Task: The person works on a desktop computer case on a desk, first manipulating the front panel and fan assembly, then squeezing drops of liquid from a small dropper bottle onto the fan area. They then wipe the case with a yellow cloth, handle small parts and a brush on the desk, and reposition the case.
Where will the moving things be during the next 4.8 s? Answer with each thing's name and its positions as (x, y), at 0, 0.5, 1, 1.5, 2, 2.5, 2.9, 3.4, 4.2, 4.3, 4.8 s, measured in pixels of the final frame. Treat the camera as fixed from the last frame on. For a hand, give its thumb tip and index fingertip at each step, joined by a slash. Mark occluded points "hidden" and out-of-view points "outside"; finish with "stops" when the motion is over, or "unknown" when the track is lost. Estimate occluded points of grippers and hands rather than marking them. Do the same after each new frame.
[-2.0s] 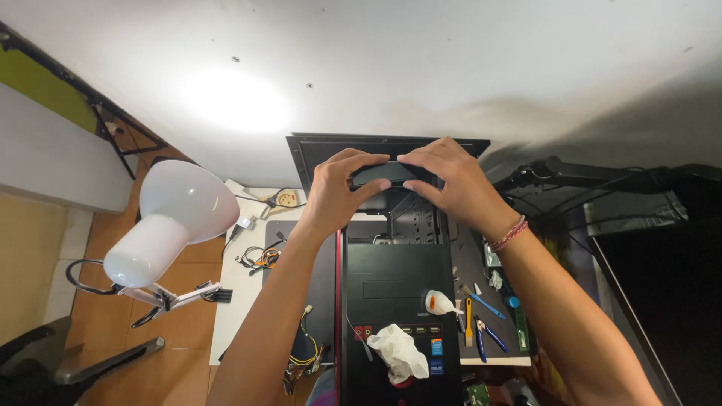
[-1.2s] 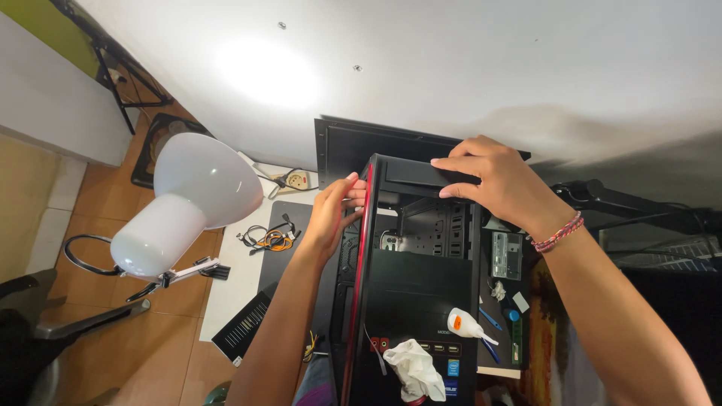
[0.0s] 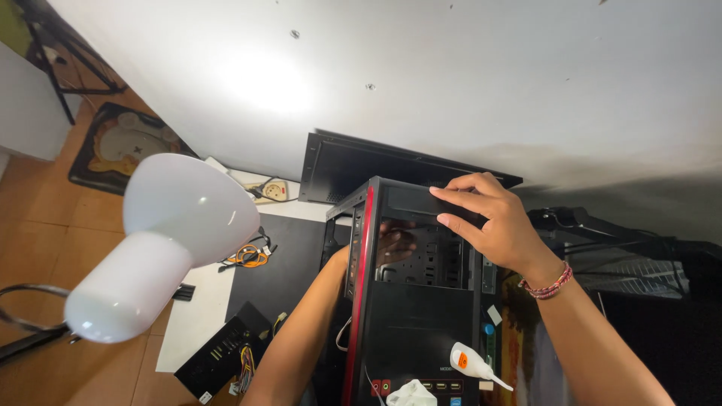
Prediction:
left hand: (391, 225)/(410, 227) (394, 232)/(423, 213) (384, 208)/(409, 208) (379, 218)/(407, 215) (395, 233)/(412, 231) (377, 220)/(405, 219) (377, 223)/(406, 222) (368, 218)/(403, 214) (369, 221)/(398, 219) (369, 222)/(398, 220) (364, 221)/(394, 213)
right hand: (441, 222)/(432, 192) (434, 215)/(430, 195) (431, 208)/(426, 198) (430, 197)/(427, 184) (432, 201)/(423, 179) (434, 199)/(431, 190) (439, 195)/(432, 187) (441, 188)/(432, 183) (441, 185)/(433, 181) (441, 184)/(433, 182) (443, 191)/(435, 187)

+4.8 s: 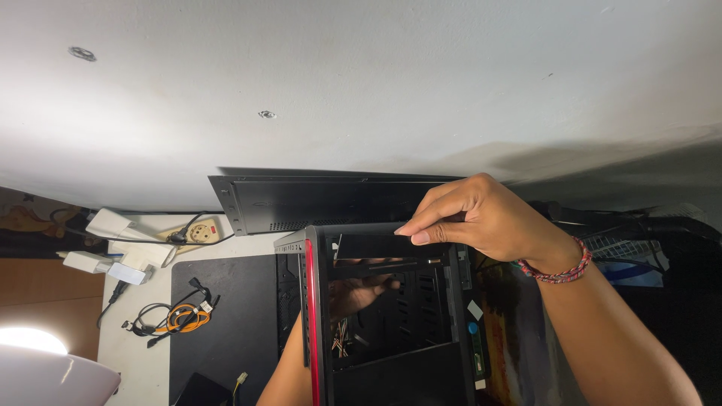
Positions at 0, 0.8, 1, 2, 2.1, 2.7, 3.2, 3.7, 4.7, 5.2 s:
black drive bay cover: (389, 246) (390, 248) (391, 246) (385, 249) (376, 247) (349, 259) (343, 261) (346, 258) (370, 254) (382, 249)
left hand: (325, 279)/(360, 264) (330, 281)/(362, 267) (337, 274)/(370, 265) (336, 279)/(377, 267) (335, 279)/(372, 267) (382, 262)/(391, 270) (350, 249)/(375, 256) (354, 252)/(376, 262) (343, 268)/(388, 255) (335, 281)/(378, 264)
right hand: (417, 244)/(406, 239) (415, 245)/(403, 236) (415, 243)/(403, 235) (403, 251)/(387, 231) (387, 261)/(369, 228) (358, 275)/(335, 243) (355, 273)/(325, 240) (354, 268)/(327, 238) (357, 247)/(328, 242) (362, 241)/(344, 236)

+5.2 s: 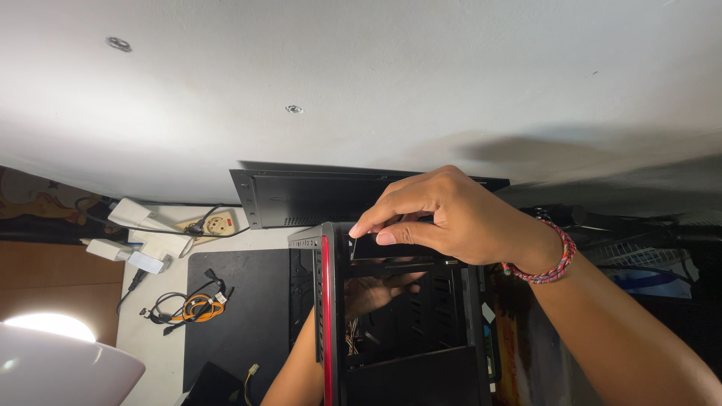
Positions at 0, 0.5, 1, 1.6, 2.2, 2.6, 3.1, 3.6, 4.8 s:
black drive bay cover: (399, 251) (401, 254) (399, 257) (393, 244) (359, 247) (390, 248) (391, 252) (383, 253) (389, 260)
left hand: (349, 280)/(393, 266) (348, 278)/(396, 265) (357, 266)/(403, 262) (348, 273)/(386, 265) (344, 274)/(379, 267) (341, 281)/(386, 273) (345, 282)/(388, 271) (347, 279)/(384, 269) (333, 291)/(394, 270)
right hand: (380, 244)/(362, 238) (381, 244)/(362, 238) (376, 248)/(356, 242) (365, 263)/(349, 237) (385, 263)/(376, 244) (525, 264)/(526, 258) outside/(503, 391) (443, 285)/(449, 248) outside

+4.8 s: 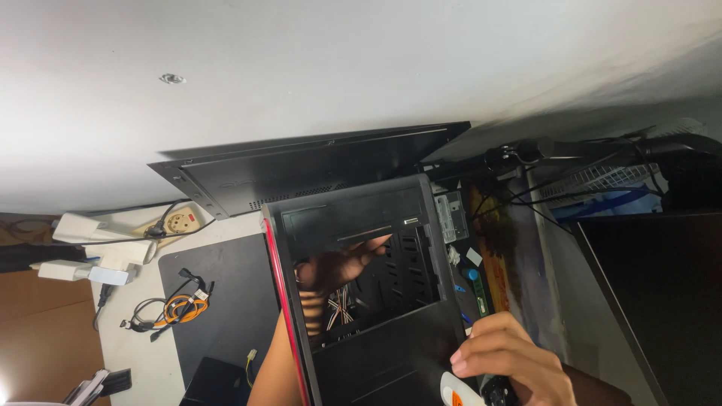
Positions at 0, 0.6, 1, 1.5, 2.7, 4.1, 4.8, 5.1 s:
black drive bay cover: (353, 222) (356, 219) (352, 205) (356, 191) (371, 188) (361, 181) stops
small white dropper bottle: (460, 392) (453, 290) (363, 211) (337, 209) (347, 203) stops
left hand: (302, 266)/(361, 231) (321, 237)/(358, 235) (316, 231)/(361, 218) (312, 224)/(352, 210) (322, 281)/(354, 268) (321, 215)/(360, 202) (328, 213)/(366, 205) (328, 211)/(366, 204)
right hand: (507, 399)/(460, 365) (432, 310)/(438, 265) (357, 231)/(358, 185) (337, 226)/(334, 188) (346, 220)/(338, 181) (351, 217)/(340, 183) (353, 219)/(337, 185) (350, 217)/(333, 185)

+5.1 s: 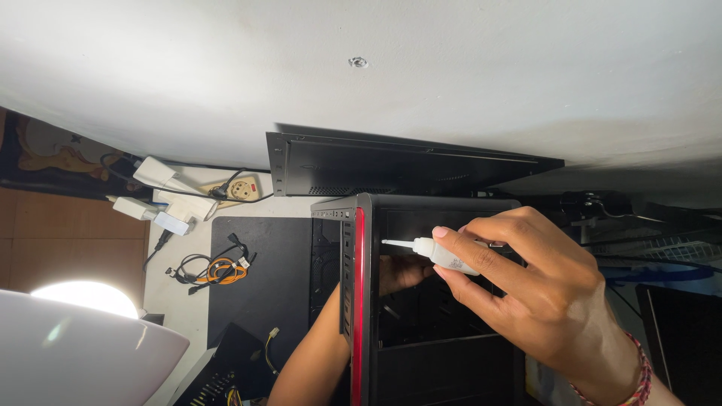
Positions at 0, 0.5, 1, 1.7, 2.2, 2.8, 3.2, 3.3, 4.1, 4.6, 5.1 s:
black drive bay cover: (432, 221) (434, 228) (423, 225) (427, 242) stops
small white dropper bottle: (447, 255) (501, 235) (462, 225) (451, 218) stops
left hand: (390, 240)/(427, 243) (391, 230)/(443, 233) (379, 246)/(435, 235) (386, 237)/(449, 233) (390, 228)/(449, 231) (398, 220)/(448, 231) (385, 245)/(446, 233) (389, 240)/(446, 233) (385, 242)/(441, 239) stops
right hand: (441, 270)/(439, 235) (507, 252)/(494, 212) (477, 219)/(464, 201) (449, 222)/(447, 199) stops

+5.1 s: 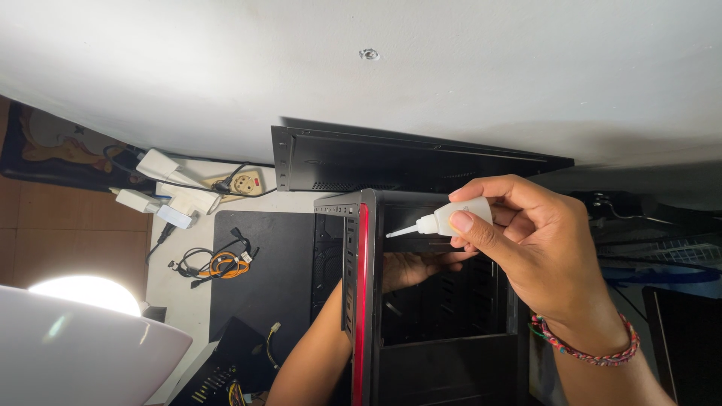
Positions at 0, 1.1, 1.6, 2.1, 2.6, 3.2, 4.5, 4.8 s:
black drive bay cover: (434, 241) (433, 241) (433, 241) (433, 241) (434, 238) (437, 233) (441, 228) (444, 226)
small white dropper bottle: (459, 214) (457, 215) (456, 216) (457, 215) (458, 213) (458, 209) (463, 197) (484, 193)
left hand: (390, 234)/(446, 236) (387, 237)/(442, 233) (392, 211)/(451, 224) (390, 218)/(448, 220) (407, 211)/(454, 221) (392, 215)/(456, 219) (408, 211)/(455, 220) (385, 222)/(456, 218)
right hand: (459, 218)/(457, 199) (457, 218)/(455, 199) (458, 220)/(454, 198) (456, 216)/(454, 197) (458, 211)/(454, 195) (459, 208)/(456, 187) (464, 196)/(464, 178) (495, 191)/(486, 172)

